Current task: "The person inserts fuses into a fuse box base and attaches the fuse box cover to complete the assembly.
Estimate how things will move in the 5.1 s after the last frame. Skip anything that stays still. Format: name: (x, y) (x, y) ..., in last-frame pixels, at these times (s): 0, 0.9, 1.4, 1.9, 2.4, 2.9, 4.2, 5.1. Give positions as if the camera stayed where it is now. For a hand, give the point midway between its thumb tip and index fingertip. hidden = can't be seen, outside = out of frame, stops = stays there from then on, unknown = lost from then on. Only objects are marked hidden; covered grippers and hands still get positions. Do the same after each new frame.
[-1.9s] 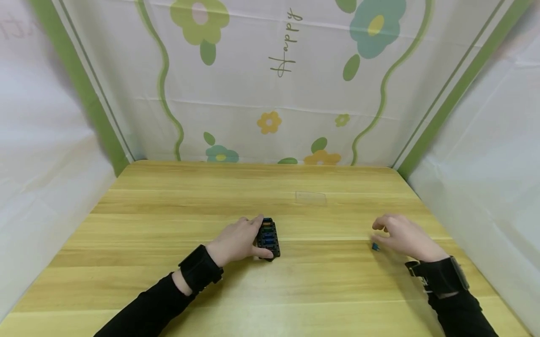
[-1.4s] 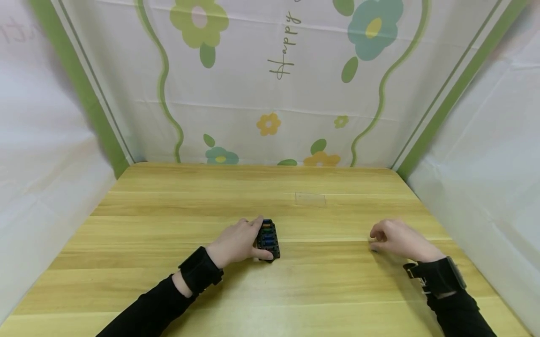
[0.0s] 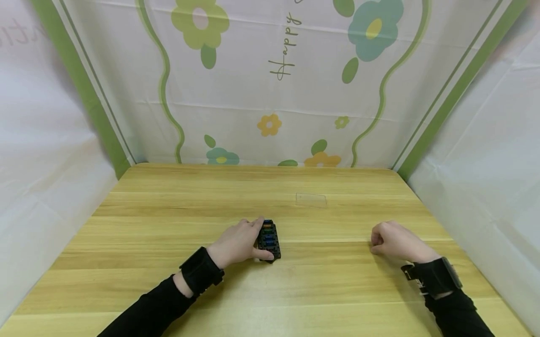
small blue blade fuse: hidden hidden hidden hidden (368, 233) (368, 228) (362, 226) (340, 230)
right hand: (375, 250) (376, 251) (376, 249) (373, 242) (371, 234) (371, 231) (364, 232) (342, 235)

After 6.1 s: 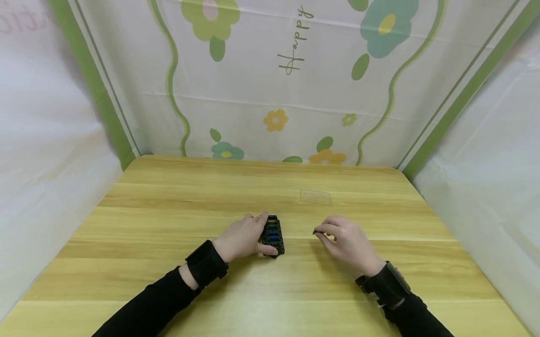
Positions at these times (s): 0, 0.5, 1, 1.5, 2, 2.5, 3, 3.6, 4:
small blue blade fuse: (315, 232) (291, 236) (276, 239) (273, 241) (273, 242) (273, 242) (273, 242) hidden hidden
right hand: (317, 236) (292, 241) (277, 245) stops

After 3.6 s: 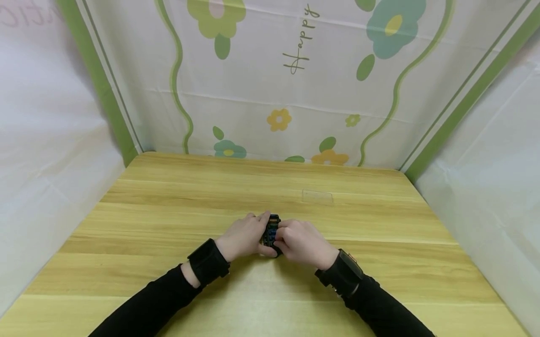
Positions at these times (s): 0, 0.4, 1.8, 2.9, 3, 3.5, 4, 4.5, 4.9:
right hand: (277, 247) (278, 248) (281, 248) (277, 241) (277, 241) (280, 244) (281, 242) (282, 246) (286, 231)

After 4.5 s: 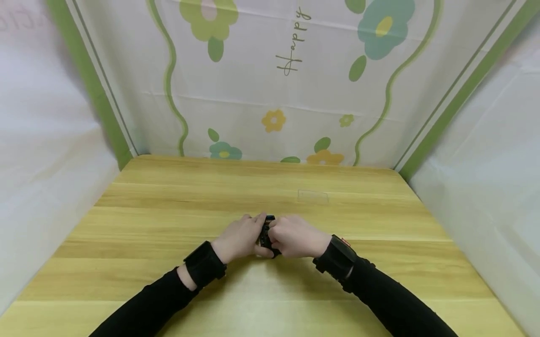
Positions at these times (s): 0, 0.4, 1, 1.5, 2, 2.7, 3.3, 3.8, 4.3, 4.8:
right hand: (278, 246) (281, 231) (309, 203) (315, 199) (311, 197) (312, 191) (311, 190) (312, 191) (314, 194) (312, 198)

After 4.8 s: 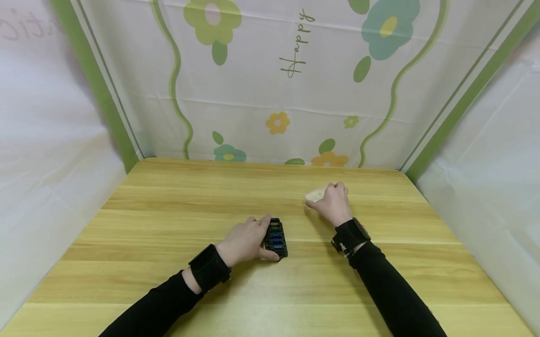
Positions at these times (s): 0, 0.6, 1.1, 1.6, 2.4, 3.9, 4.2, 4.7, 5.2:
clear plastic fuse box cover: (317, 195) (311, 196) (305, 198) (292, 207) (280, 218) (276, 230) stops
left hand: (274, 239) (275, 239) (274, 220) (277, 217) (277, 219) (275, 232) stops
right hand: (316, 200) (311, 196) (304, 197) (293, 206) (282, 221) (280, 231) stops

